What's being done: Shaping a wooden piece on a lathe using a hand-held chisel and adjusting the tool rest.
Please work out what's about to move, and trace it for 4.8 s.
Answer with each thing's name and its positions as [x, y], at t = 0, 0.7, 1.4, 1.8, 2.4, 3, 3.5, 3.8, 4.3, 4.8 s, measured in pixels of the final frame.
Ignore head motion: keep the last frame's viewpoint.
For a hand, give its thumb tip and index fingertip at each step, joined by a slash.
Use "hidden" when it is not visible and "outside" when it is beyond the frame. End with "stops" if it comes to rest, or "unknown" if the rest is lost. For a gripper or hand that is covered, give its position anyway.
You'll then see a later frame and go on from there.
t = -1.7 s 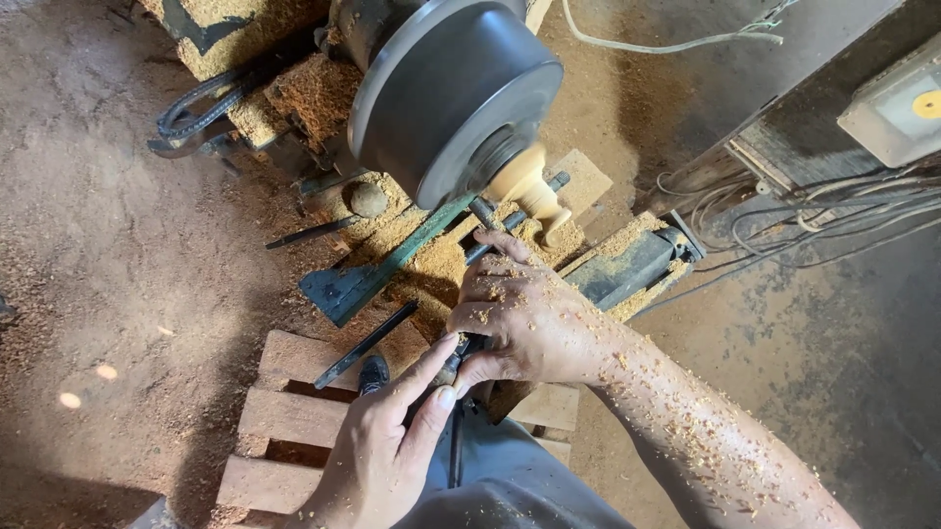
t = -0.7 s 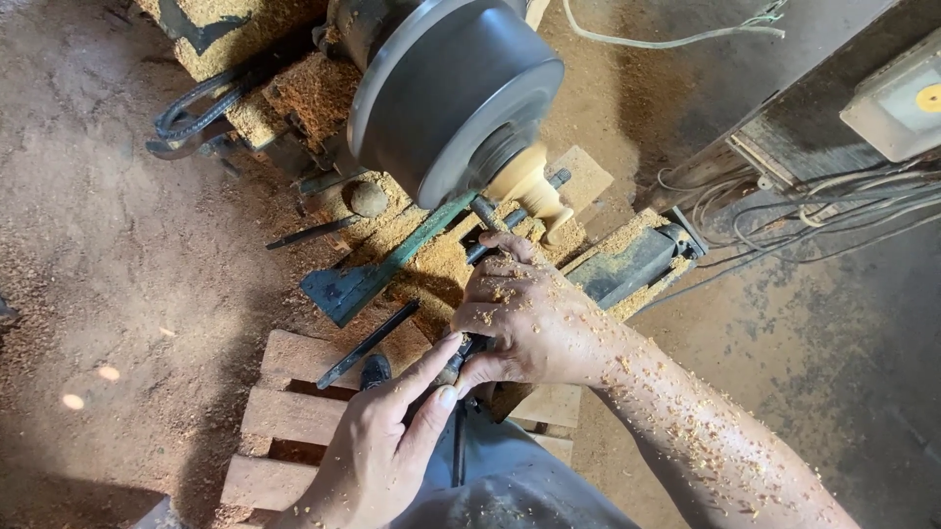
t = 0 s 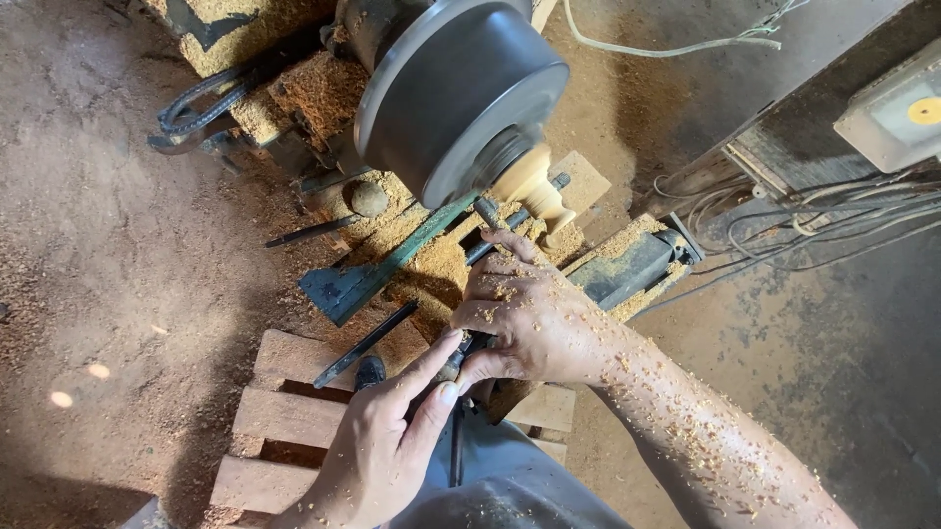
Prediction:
steel tool rest bar: [493, 219] [493, 219] [493, 219] [493, 219] [537, 267] [546, 273] stops
narrow turning chisel: [463, 348] [464, 359] [463, 382] [432, 394] [344, 347] [447, 275] [474, 271] stops
left hand: [447, 388]/[458, 329] [442, 398]/[458, 343] [441, 434]/[448, 379] [396, 456]/[409, 390] [295, 404]/[313, 357] [415, 302]/[430, 276] [435, 305]/[453, 282] [385, 273]/[394, 262] [334, 253]/[331, 259] [340, 250]/[341, 249]
right hand: [458, 381]/[457, 333] [455, 393]/[463, 342] [449, 430]/[460, 362] [433, 389]/[444, 333] [547, 312]/[576, 346] [556, 315]/[582, 338] [551, 311]/[585, 346] [547, 309]/[583, 343] [550, 313]/[578, 337] [553, 310]/[580, 346]

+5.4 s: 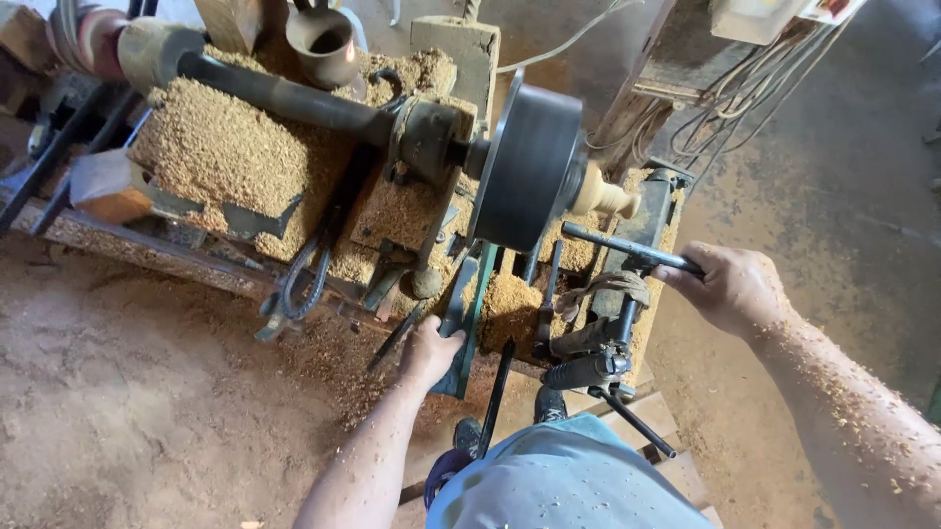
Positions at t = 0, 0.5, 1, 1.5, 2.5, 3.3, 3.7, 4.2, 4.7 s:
steel tool rest bar: [635, 248] [636, 249] [660, 251] stops
wide flat steel chisel: [459, 297] [507, 389] [615, 344] [611, 307] [613, 296] [608, 299] stops
left hand: [463, 334]/[451, 333] [502, 439]/[471, 418] [617, 394]/[591, 346] [616, 345]/[573, 308] [622, 334]/[582, 298] stops
right hand: [659, 272]/[694, 285] [661, 270]/[696, 283] [624, 341]/[598, 326] [608, 273]/[577, 266] [603, 265]/[577, 261] [595, 268]/[572, 260] stops

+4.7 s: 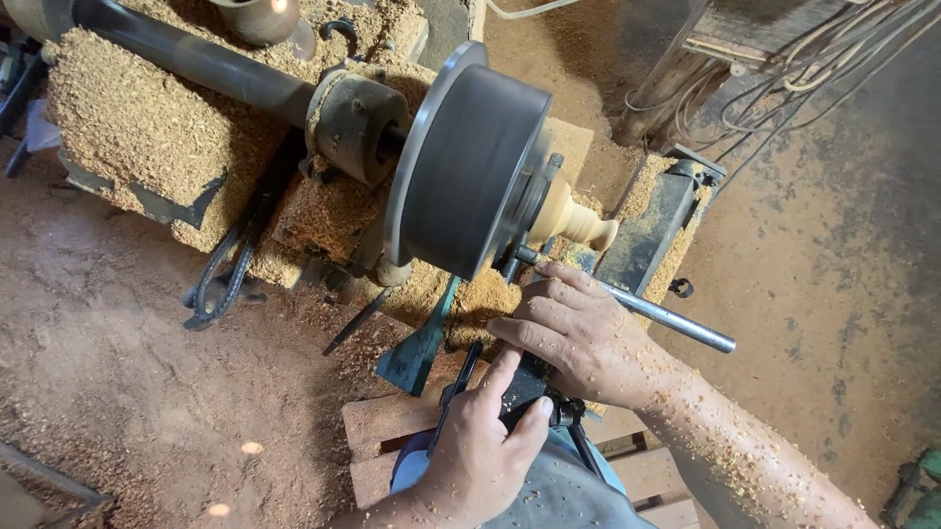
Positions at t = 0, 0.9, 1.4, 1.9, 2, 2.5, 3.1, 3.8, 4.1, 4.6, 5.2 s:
steel tool rest bar: [626, 300] [626, 300] [626, 300] [626, 300] [626, 300] [604, 284] [601, 285] [602, 287] [599, 288] [604, 287] [600, 303]
wide flat steel chisel: [534, 367] [532, 367] [534, 368] [474, 414] [446, 413] [426, 366] [443, 285] [424, 305] stops
long dark flat chisel: hidden hidden hidden hidden hidden hidden hidden hidden hidden [483, 261] outside
left hand: [545, 403]/[519, 346] [545, 404]/[519, 347] [545, 405]/[521, 350] [459, 463]/[447, 405] [427, 470]/[415, 412] [413, 405]/[408, 371] [427, 298]/[427, 291] [471, 292]/[477, 273] [489, 284]/[483, 273] [494, 295]/[495, 282] outside
right hand: [512, 338]/[485, 322] [512, 338]/[488, 324] [514, 340]/[490, 327] [493, 389]/[482, 345] [492, 380]/[490, 345] [628, 308]/[656, 309] [622, 313]/[673, 334] [619, 315]/[669, 337] [619, 315]/[660, 328] [623, 313]/[658, 326] [583, 377]/[612, 341]

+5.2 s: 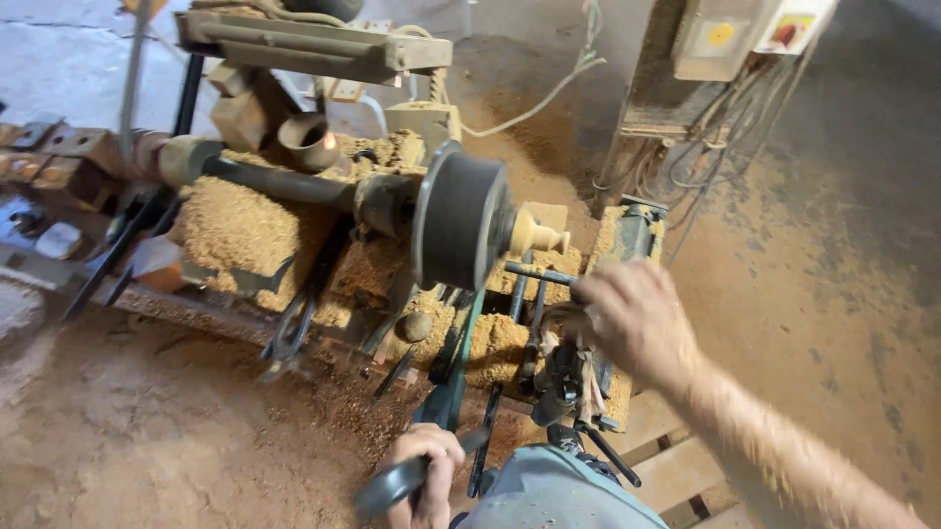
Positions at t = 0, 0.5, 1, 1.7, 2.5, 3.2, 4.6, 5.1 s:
steel tool rest bar: [566, 281] [597, 281] stops
long dark flat chisel: [426, 466] [501, 465] [506, 399] [528, 348] stops
left hand: [444, 450]/[448, 462] outside/[500, 483] [499, 435]/[500, 448] [522, 382]/[531, 390] [529, 377]/[529, 377] [530, 376]/[531, 382] [535, 376]/[535, 394] [534, 377]/[535, 385]
right hand: [564, 330]/[574, 295] [494, 443]/[483, 444] [492, 361]/[490, 364] [534, 369]/[502, 329] [532, 354]/[516, 328] [531, 351]/[517, 327] stops

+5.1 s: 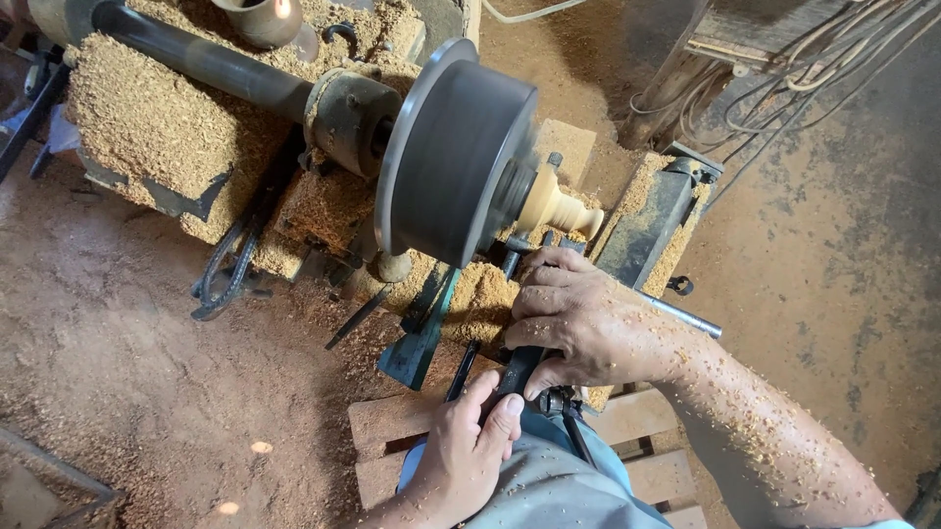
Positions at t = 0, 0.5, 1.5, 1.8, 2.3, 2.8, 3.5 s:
long dark flat chisel: [522, 363] [522, 363] [559, 444] [671, 475] [647, 520] [605, 413] [593, 372]
left hand: [515, 398]/[515, 395] [516, 399]/[512, 399] [493, 511]/[494, 464] outside outside/[722, 517] [643, 369]/[634, 380] [607, 317]/[635, 327]
right hand: [523, 398]/[508, 345] [522, 398]/[507, 347] [518, 522]/[494, 465] [639, 502]/[605, 479] [662, 515]/[641, 528] [599, 466]/[579, 464] [591, 421]/[573, 435]

